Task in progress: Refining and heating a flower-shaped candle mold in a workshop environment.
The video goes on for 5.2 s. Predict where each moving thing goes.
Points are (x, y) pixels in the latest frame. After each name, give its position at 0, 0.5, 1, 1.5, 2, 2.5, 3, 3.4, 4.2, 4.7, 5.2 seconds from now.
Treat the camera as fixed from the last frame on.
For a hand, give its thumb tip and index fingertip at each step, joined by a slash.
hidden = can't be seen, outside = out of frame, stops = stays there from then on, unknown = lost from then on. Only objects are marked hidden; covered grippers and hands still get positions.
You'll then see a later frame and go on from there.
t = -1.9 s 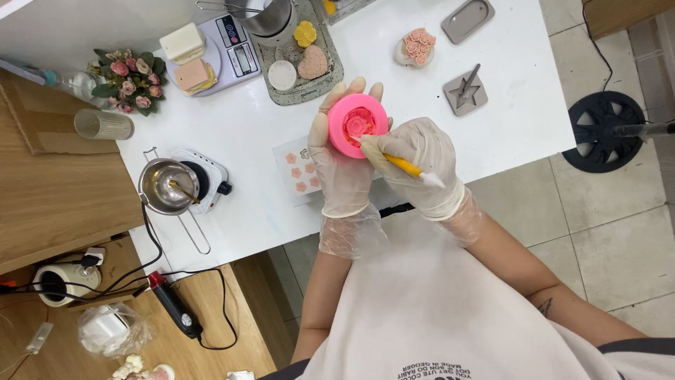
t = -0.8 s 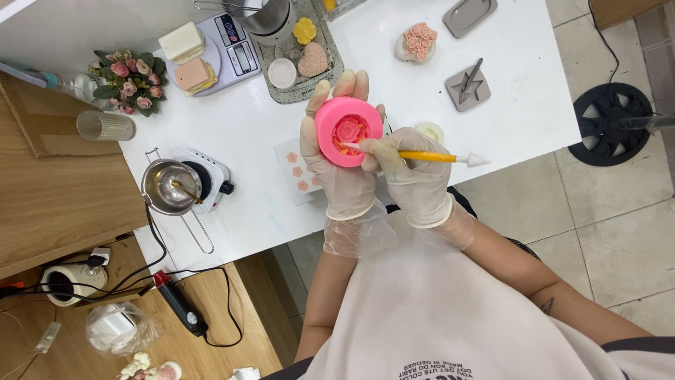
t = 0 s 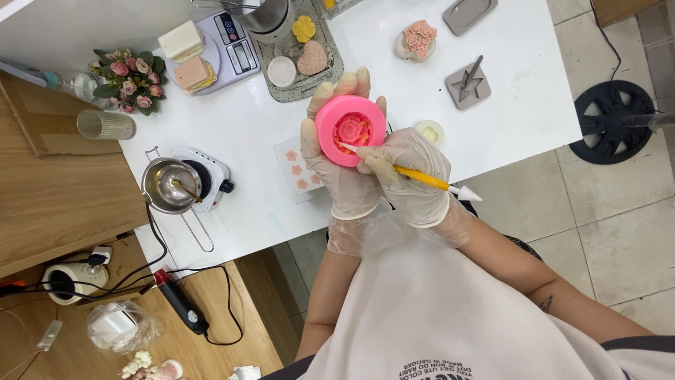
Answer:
round pink silicone flower mold: (350, 130) (352, 130) (342, 132) (344, 132) (347, 134) (352, 139) (341, 136) (346, 136) (342, 140) (336, 146) (335, 153)
yellow sculpting tool with white tips: (412, 173) (411, 173) (445, 149) (416, 156) (415, 152) (431, 139) (424, 157) (414, 161) (412, 152) (410, 166) (407, 192)
left hand: (300, 124)/(328, 87) (296, 127)/(326, 94) (287, 127)/(346, 80) (292, 130)/(344, 80) (300, 130)/(346, 86) (305, 138)/(355, 87) (294, 124)/(322, 94) (305, 129)/(324, 94) (299, 136)/(320, 111) (289, 139)/(313, 118) (284, 152)/(311, 132)
right hand: (366, 160)/(367, 153) (358, 156)/(370, 152) (393, 137)/(385, 140) (374, 145)/(359, 148) (366, 149)/(369, 151) (380, 144)/(378, 155) (370, 155)/(362, 157) (362, 158)/(365, 156) (364, 152)/(364, 158) (366, 157)/(358, 163) (356, 178)/(344, 178)

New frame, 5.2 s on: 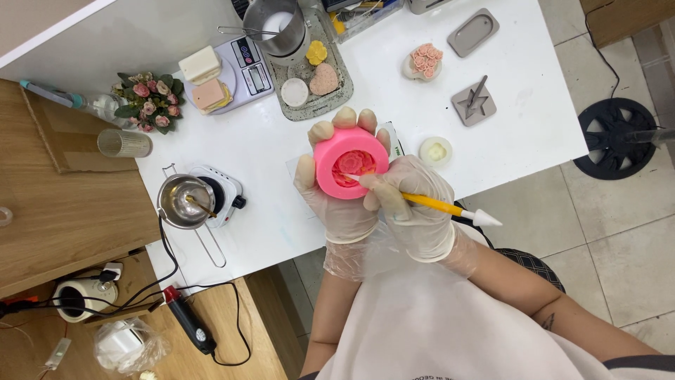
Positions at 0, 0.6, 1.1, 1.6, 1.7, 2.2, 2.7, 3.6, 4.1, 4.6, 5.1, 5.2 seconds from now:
round pink silicone flower mold: (351, 163) (345, 149) (357, 147) (362, 143) (363, 141) (365, 137) (358, 136) (354, 133) (359, 136) (357, 133) stops
yellow sculpting tool with white tips: (422, 199) (429, 158) (422, 145) (433, 134) (440, 127) (432, 136) (406, 112) (383, 127) (384, 103) (382, 113) (391, 97) (393, 98)
left hand: (302, 161)/(329, 142) (300, 140)/(325, 113) (323, 132)/(345, 108) (329, 127)/(350, 104) (329, 126)/(351, 103) (332, 116)/(356, 96) (334, 107)/(359, 98) (332, 104)/(351, 101) (343, 106)/(360, 106) (338, 103)/(358, 105) (338, 102)/(354, 101) (330, 103)/(352, 103)
right hand: (371, 186)/(360, 186) (387, 149)/(382, 148) (384, 141)/(377, 136) (395, 137)/(382, 129) (400, 137)/(393, 127) (385, 132)/(398, 129) (378, 119)/(379, 133) (365, 122)/(375, 124) (362, 115)/(370, 135) (360, 120)/(368, 119) (371, 103)/(372, 128) (372, 104)/(372, 130)

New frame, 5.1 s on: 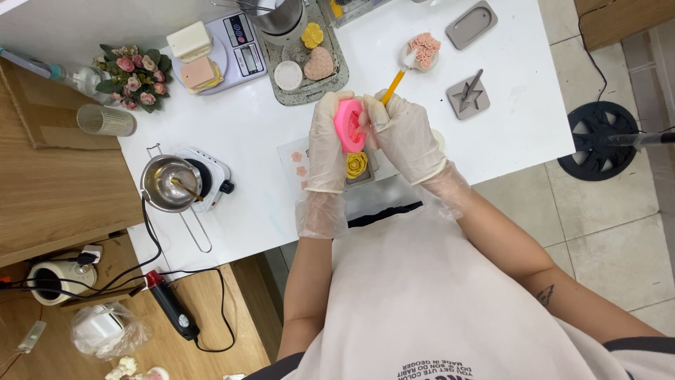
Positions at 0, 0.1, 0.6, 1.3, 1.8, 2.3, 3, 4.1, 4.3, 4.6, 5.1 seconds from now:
yellow sculpting tool with white tips: (387, 95) (388, 96) (399, 108) (390, 105) (392, 109) (396, 111) (393, 128) (383, 141) (382, 143) (385, 145) (379, 147)
left hand: (332, 97)/(349, 97) (324, 98)/(346, 98) (326, 98)/(340, 97) (339, 94)/(345, 100) (343, 102)/(353, 103) (352, 105)/(359, 100) (355, 109)/(362, 111) (351, 114)/(358, 116) (351, 114)/(360, 117) (352, 118)/(360, 119) (356, 119)/(363, 121)
right hand: (366, 100)/(367, 126) (367, 101)/(366, 127) (380, 119)/(371, 109) (371, 116)/(368, 114) (370, 115)/(371, 133) (373, 113)/(366, 124) (372, 128)/(366, 131) (363, 140)/(361, 139) (360, 141)/(356, 142) (364, 144)/(361, 143) (360, 144)/(362, 142)

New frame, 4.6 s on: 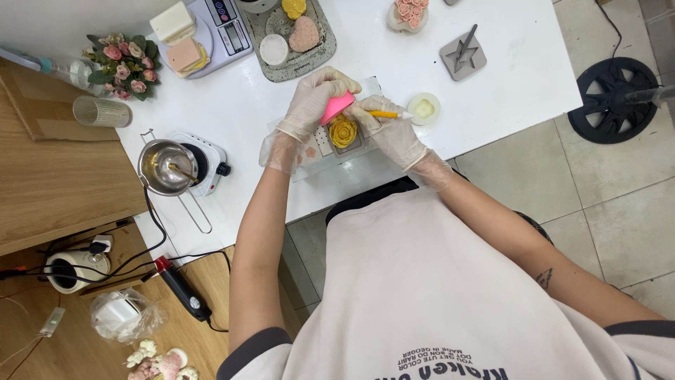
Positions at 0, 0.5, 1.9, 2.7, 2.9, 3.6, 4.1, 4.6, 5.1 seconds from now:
round pink silicone flower mold: (337, 107) (341, 108) (341, 105) (340, 104) (341, 104) (340, 102) (339, 103) (335, 93) (339, 93)
yellow sculpting tool with white tips: (378, 113) (372, 116) (381, 117) (383, 110) (378, 107) (383, 109) (378, 111) (380, 97) (374, 94)
left hand: (341, 87)/(349, 88) (344, 87)/(352, 89) (345, 88)/(349, 89) (343, 85)/(349, 86) (345, 86)/(349, 87) (343, 83)/(347, 86) (342, 85)/(347, 85) (334, 65)/(346, 64) (340, 65)/(350, 67)
right hand: (355, 114)/(352, 113) (352, 115)/(354, 112) (358, 122)/(351, 120) (359, 115)/(356, 111) (357, 112)/(355, 107) (358, 113)/(353, 111) (355, 113)/(354, 107) (357, 97)/(356, 91) (354, 93)/(354, 95)

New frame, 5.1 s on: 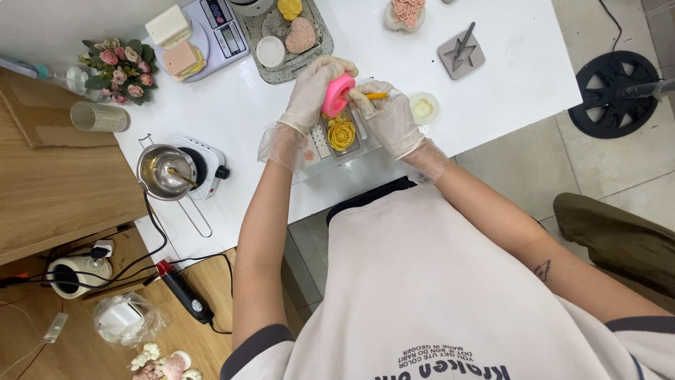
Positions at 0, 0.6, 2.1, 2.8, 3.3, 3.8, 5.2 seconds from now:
yellow sculpting tool with white tips: (373, 96) (371, 92) (380, 100) (386, 104) (393, 106) (400, 106) (419, 89)
left hand: (339, 67)/(349, 69) (339, 73)/(349, 74) (339, 82)/(350, 84) (343, 82)/(352, 86) (330, 70)/(343, 72) (338, 77)/(352, 79) (300, 81)/(336, 72)
right hand: (353, 96)/(352, 97) (351, 94)/(350, 100) (356, 105)/(351, 112) (365, 110)/(359, 115) (371, 109)/(362, 112) (379, 108)/(369, 111) (392, 92)/(381, 99)

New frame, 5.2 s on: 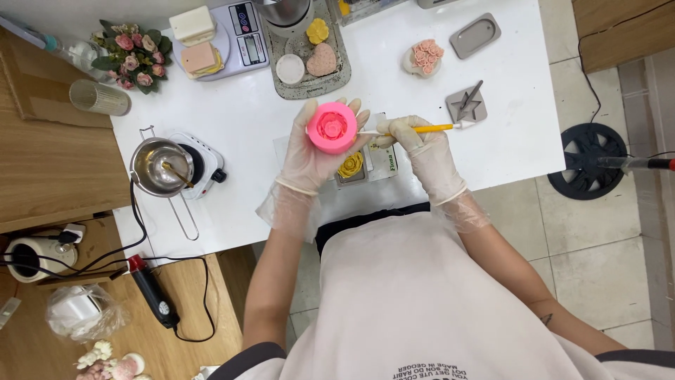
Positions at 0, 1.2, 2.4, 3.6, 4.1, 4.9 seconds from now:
round pink silicone flower mold: (332, 128) (337, 181) (330, 175) (348, 183) (340, 173) (258, 111)
yellow sculpting tool with white tips: (420, 129) (389, 155) (396, 152) (395, 136) (412, 129) (436, 91)
left hand: (308, 102)/(344, 99) (320, 171)/(341, 167) (319, 156)/(349, 158) (334, 167)/(358, 170) (322, 156)/(345, 148) (205, 95)/(240, 51)
right hand: (395, 127)/(383, 131) (367, 154)/(356, 158) (374, 155)/(363, 162) (375, 133)/(367, 140) (394, 124)/(385, 130) (414, 78)/(394, 87)

